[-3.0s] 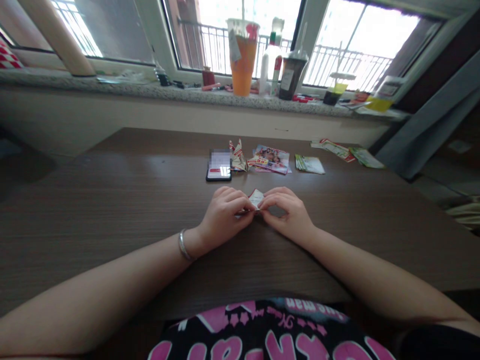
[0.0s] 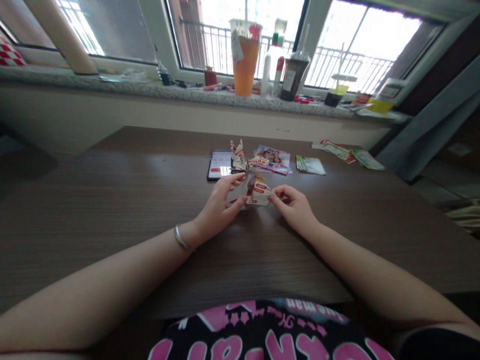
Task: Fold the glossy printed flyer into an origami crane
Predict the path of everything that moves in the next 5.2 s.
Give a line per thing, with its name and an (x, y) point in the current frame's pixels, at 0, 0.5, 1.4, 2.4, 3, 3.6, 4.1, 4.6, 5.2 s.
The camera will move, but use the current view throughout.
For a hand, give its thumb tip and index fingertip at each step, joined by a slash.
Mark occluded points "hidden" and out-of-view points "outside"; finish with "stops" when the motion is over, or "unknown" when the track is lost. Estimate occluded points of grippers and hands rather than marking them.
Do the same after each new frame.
creased glossy printed flyer: (257, 191) (256, 190) (258, 186) (256, 191) (256, 195) (253, 203) stops
left hand: (246, 198)/(245, 176) (250, 206)/(243, 175) (244, 194)/(231, 169) (246, 197)/(233, 167) (244, 196)/(238, 187) (241, 196)/(246, 189) (242, 194)/(238, 191) (241, 197)/(243, 196) (239, 198)/(247, 194)
right hand: (269, 196)/(270, 199) (270, 195)/(273, 197) (272, 194)/(273, 196) (268, 197)/(273, 203) (269, 197)/(270, 189) (267, 202)/(270, 203) stops

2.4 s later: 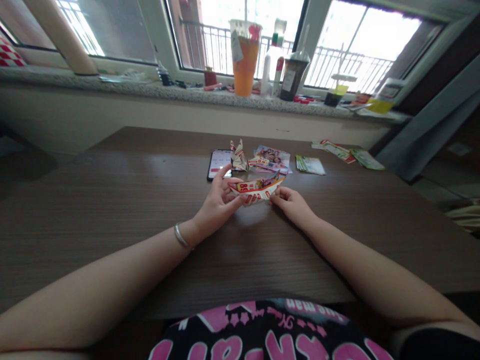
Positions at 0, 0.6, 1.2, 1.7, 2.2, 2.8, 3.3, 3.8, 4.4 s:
creased glossy printed flyer: (256, 190) (256, 195) (253, 202) (252, 205) (251, 206) (254, 204) stops
left hand: (246, 196)/(232, 166) (244, 195)/(238, 186) (241, 195)/(246, 189) (242, 193)/(238, 191) (241, 197)/(243, 195) (239, 197)/(247, 194) (244, 199)/(253, 194) (249, 226)/(253, 198) (249, 206)/(247, 190)
right hand: (268, 197)/(273, 203) (269, 197)/(270, 188) (267, 201)/(270, 202) (267, 204)/(271, 207) (267, 204)/(270, 205) (267, 202)/(272, 204) (266, 200)/(270, 200) (265, 201)/(268, 199) (263, 205)/(262, 200)

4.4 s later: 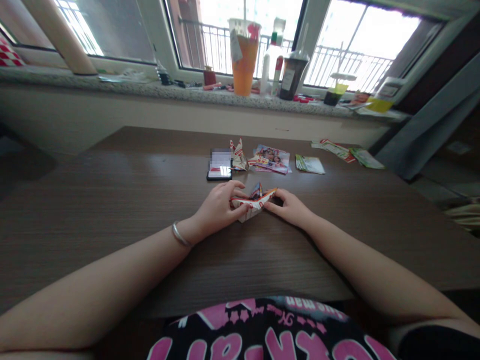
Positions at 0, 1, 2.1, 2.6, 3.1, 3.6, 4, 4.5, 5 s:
creased glossy printed flyer: (254, 201) (259, 186) (257, 190) (256, 188) (257, 192) (254, 195) (257, 198) (260, 206) (258, 209)
left hand: (248, 206)/(246, 190) (247, 196)/(232, 172) (246, 195)/(235, 170) (244, 197)/(232, 172) (244, 201)/(233, 174) (241, 209)/(243, 194) (243, 205)/(246, 199) (245, 218)/(254, 217) (235, 218)/(247, 212)
right hand: (263, 204)/(262, 200) (271, 192)/(278, 187) (269, 193)/(277, 176) (266, 192)/(275, 170) (269, 199)/(278, 181) (271, 208)/(265, 198) (272, 207)/(263, 197) (278, 216)/(264, 208) (279, 211)/(271, 213)

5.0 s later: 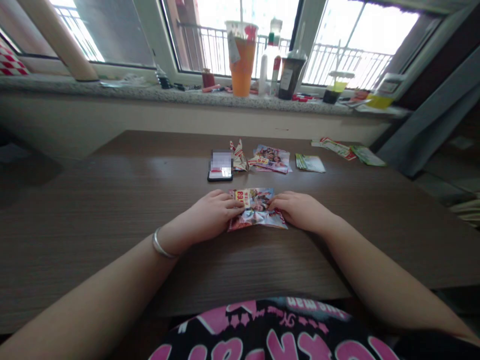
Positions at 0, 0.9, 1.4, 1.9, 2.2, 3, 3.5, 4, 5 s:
left hand: (234, 218)/(247, 212) (230, 207)/(237, 207) (235, 205)/(241, 193) (237, 208)/(228, 169) (238, 212)/(243, 190) (240, 212)/(243, 201) (240, 210)/(243, 199) (244, 212)/(248, 206) (245, 215)/(251, 195)
right hand: (278, 210)/(270, 212) (277, 203)/(268, 205) (268, 208)/(260, 200) (265, 209)/(261, 192) (266, 207)/(260, 193) (267, 207)/(261, 185) (265, 206)/(268, 192) (270, 198)/(267, 196) (272, 214)/(263, 201)

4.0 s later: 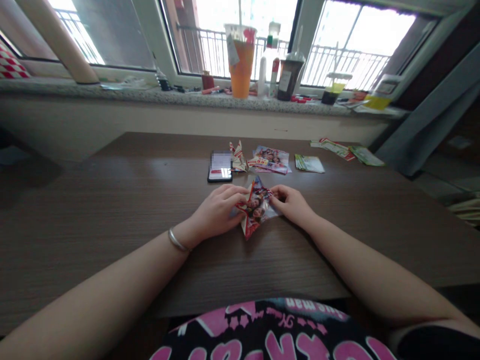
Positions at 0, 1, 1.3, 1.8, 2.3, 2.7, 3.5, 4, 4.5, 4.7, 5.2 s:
creased glossy printed flyer: (255, 205) (257, 205) (257, 206) (255, 205) (257, 194) (259, 188) stops
left hand: (244, 212)/(248, 206) (245, 215)/(251, 196) (241, 213)/(239, 197) (239, 215)/(244, 208) (240, 214)/(243, 202) (237, 205)/(240, 202) (234, 196)/(232, 179) (240, 195)/(237, 188) (244, 196)/(238, 191) (244, 196)/(238, 192) (245, 196)/(243, 191)
right hand: (269, 198)/(266, 196) (271, 214)/(262, 202) (276, 221)/(263, 203) (267, 208)/(261, 206) (272, 195)/(267, 194) (272, 192)/(267, 190) (265, 198)/(261, 190) (267, 197)/(263, 193) (265, 197)/(269, 202) (266, 197)/(271, 200) (265, 196)/(273, 201)

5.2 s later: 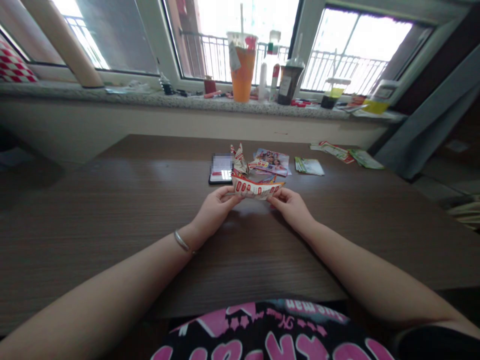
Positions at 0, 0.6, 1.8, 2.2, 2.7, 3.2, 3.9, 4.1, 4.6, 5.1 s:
creased glossy printed flyer: (257, 188) (256, 186) (255, 193) (254, 194) (254, 195) (254, 195) (255, 196) (255, 198) (255, 200) (255, 205)
left hand: (246, 197)/(244, 192) (245, 197)/(238, 198) (249, 197)/(244, 193) (251, 202)/(249, 195) (252, 203)/(251, 200) (252, 203)/(251, 203) (251, 201)/(252, 203) (253, 202)/(250, 202) (256, 206)/(255, 205) (255, 204)/(249, 205)
right hand: (266, 197)/(273, 202) (270, 192)/(271, 196) (262, 198)/(268, 200) (259, 201)/(260, 199) (256, 205)/(256, 201) (256, 203)/(257, 197) (252, 207)/(253, 201) (252, 210)/(252, 204) (257, 202)/(261, 203) (259, 202)/(261, 201)

